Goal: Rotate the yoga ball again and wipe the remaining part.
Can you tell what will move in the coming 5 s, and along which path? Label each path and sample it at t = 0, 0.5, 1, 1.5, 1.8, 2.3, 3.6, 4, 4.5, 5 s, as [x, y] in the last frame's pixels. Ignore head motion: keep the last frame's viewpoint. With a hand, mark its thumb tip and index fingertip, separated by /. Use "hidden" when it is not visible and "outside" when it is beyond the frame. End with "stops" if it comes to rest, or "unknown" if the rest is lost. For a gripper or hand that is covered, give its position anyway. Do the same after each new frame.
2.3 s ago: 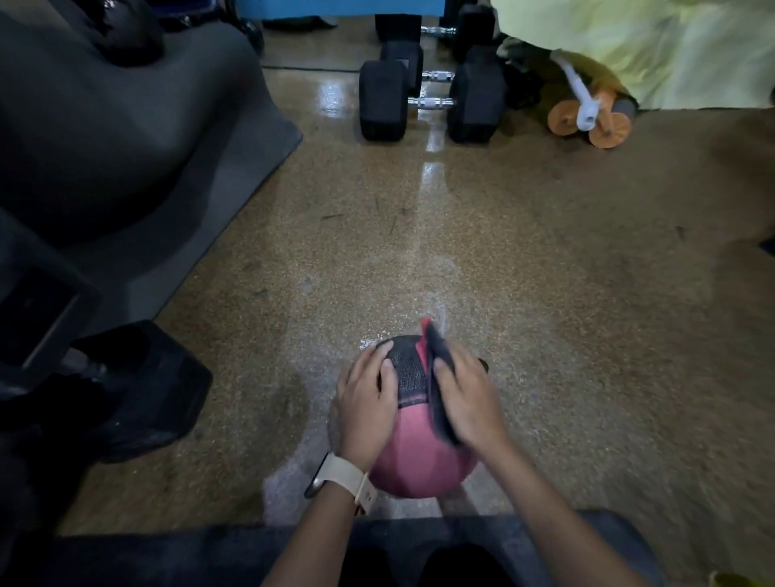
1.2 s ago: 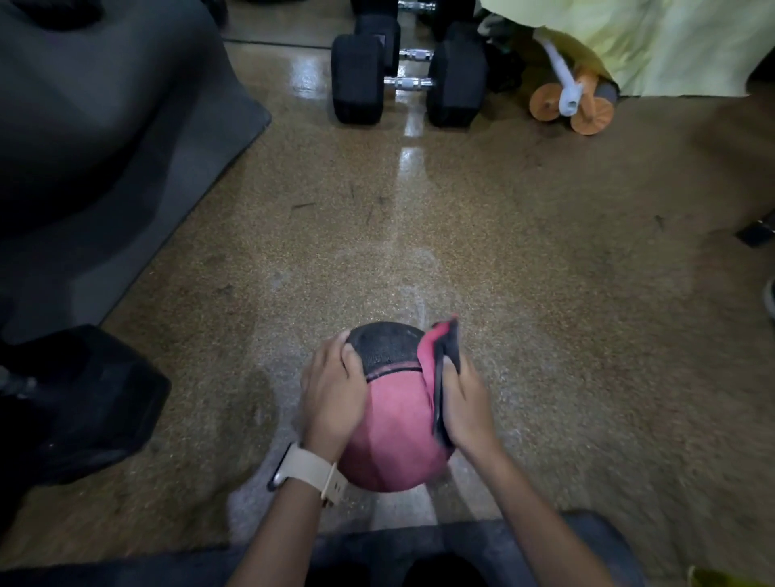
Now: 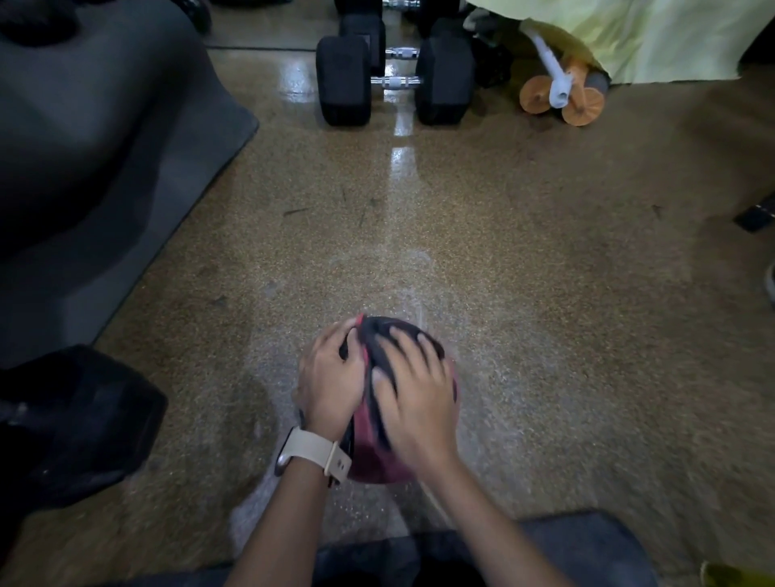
pink and black ball: [379, 399] [378, 396] [385, 405] [385, 403] [382, 403] [380, 405] [378, 401] [377, 402] [374, 403] [375, 419]
dark grey and pink cloth: [394, 373] [397, 387] [414, 386] [411, 373] [407, 395] [403, 379] [402, 385] [403, 391] [433, 389] [441, 381]
left hand: [354, 328]/[360, 317] [336, 323]/[342, 314] [382, 337]/[370, 317] [374, 340]/[367, 322] [371, 335]/[363, 322] [364, 345]/[358, 325] [358, 335]/[349, 322] [357, 337]/[347, 324] [352, 343]/[344, 326] [349, 369]/[337, 355]
right hand: [384, 382]/[376, 347] [377, 393]/[376, 353] [408, 373]/[406, 344] [394, 368]/[395, 328] [389, 400]/[392, 357] [393, 372]/[392, 337] [388, 370]/[387, 344] [398, 386]/[396, 354] [436, 378]/[427, 353] [431, 348]/[409, 361]

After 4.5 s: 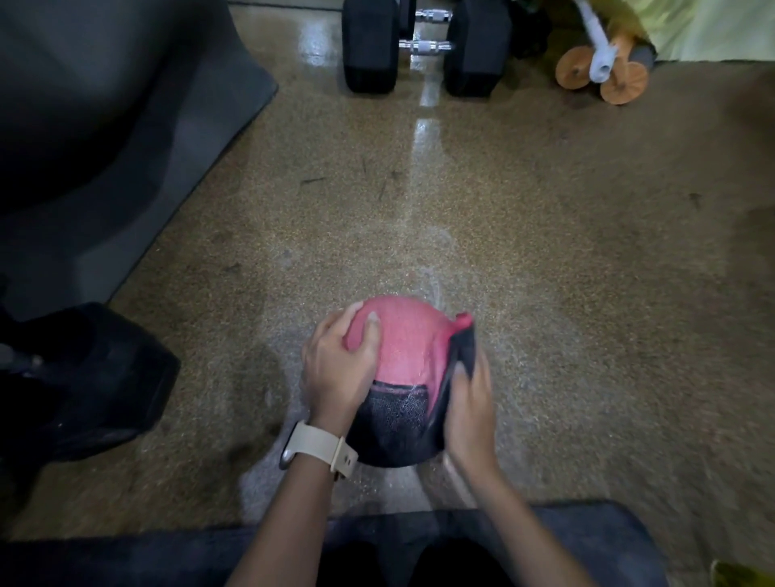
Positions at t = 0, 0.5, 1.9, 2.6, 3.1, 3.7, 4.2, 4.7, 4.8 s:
pink and black ball: [390, 380] [390, 396] [399, 386] [395, 388] [393, 387] [389, 383] [390, 386] stops
dark grey and pink cloth: [453, 369] [460, 362] [432, 382] [407, 323] [400, 317] [409, 341] [415, 377] [414, 359] [393, 330]
left hand: [371, 317]/[362, 299] [368, 343]/[354, 328] [384, 315]/[392, 302] [378, 318]/[380, 300] [376, 316]/[374, 300] [366, 310]/[366, 299] [366, 312]/[361, 304] stops
right hand: [457, 358]/[448, 333] [452, 327]/[427, 339] [413, 376]/[408, 329] [397, 295]/[396, 308] [398, 311]/[395, 309] [396, 344]/[389, 319] [397, 388]/[392, 343] [391, 344]/[386, 316] [388, 309]/[386, 308]

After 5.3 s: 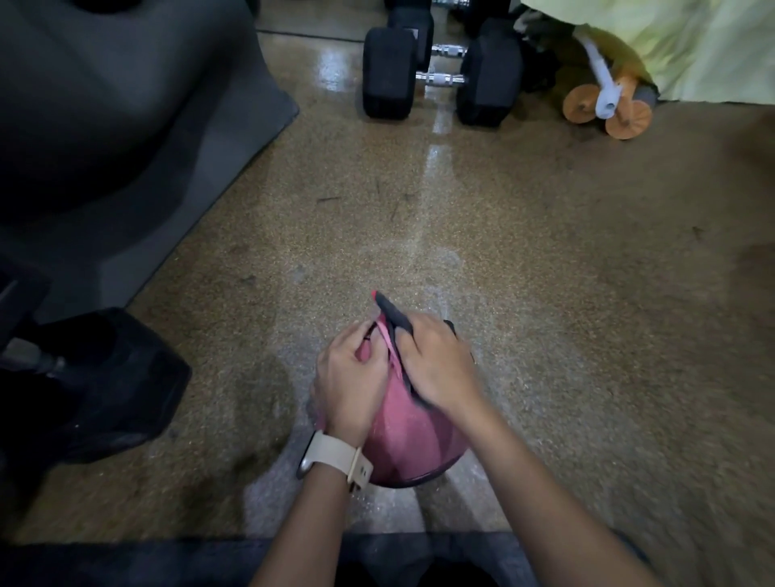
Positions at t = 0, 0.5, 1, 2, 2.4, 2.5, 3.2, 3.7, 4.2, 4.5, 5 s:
pink and black ball: [395, 402] [396, 401] [400, 400] [398, 401] [407, 428] [408, 419] [408, 400] stops
dark grey and pink cloth: [400, 341] [409, 329] [451, 351] [420, 349] [477, 383] [479, 372] [428, 333] [437, 358] [435, 374] [427, 324] [430, 328]
left hand: [376, 330]/[374, 317] [378, 330]/[377, 320] [373, 328]/[373, 318] [391, 340]/[372, 329] [341, 362]/[370, 371] [341, 357]/[367, 360] [391, 338]/[385, 319] [390, 328]/[388, 313] [390, 334]/[387, 314] [397, 332]/[391, 316] [389, 332]/[384, 317]
right hand: [400, 324]/[395, 323] [410, 309]/[407, 318] [448, 335]/[433, 337] [410, 350]/[399, 331] [463, 346]/[430, 369] [470, 348]/[436, 367] [421, 340]/[414, 331] [417, 367]/[414, 331] [415, 371]/[413, 336] [426, 316]/[421, 319] [428, 330]/[422, 323]

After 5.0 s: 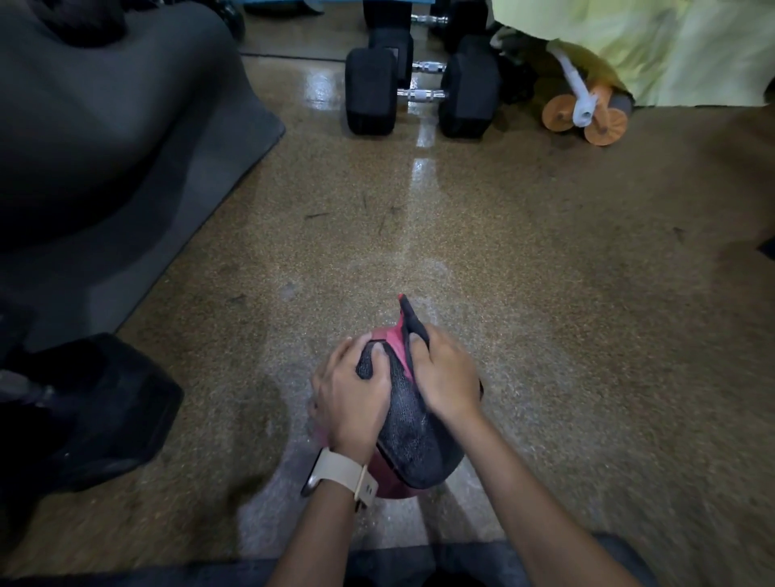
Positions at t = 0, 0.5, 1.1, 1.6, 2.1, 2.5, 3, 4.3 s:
pink and black ball: [395, 413] [393, 411] [389, 409] [390, 405] [407, 410] [393, 387] [394, 384] [404, 403]
dark grey and pink cloth: [415, 341] [423, 372] [431, 387] [429, 408] [462, 353] [414, 370] [412, 381] [494, 360]
left hand: [374, 347]/[370, 332] [369, 344]/[369, 327] [394, 348]/[369, 329] [383, 333]/[367, 329] [345, 353]/[374, 362] [355, 321]/[360, 312] [369, 322]/[362, 315] [419, 300]/[408, 282]
right hand: [413, 343]/[408, 337] [396, 374]/[398, 342] [428, 390]/[419, 356] [432, 389]/[430, 354] [448, 331]/[426, 347] [403, 382]/[401, 342] [414, 377]/[410, 338] [489, 321]/[497, 297]

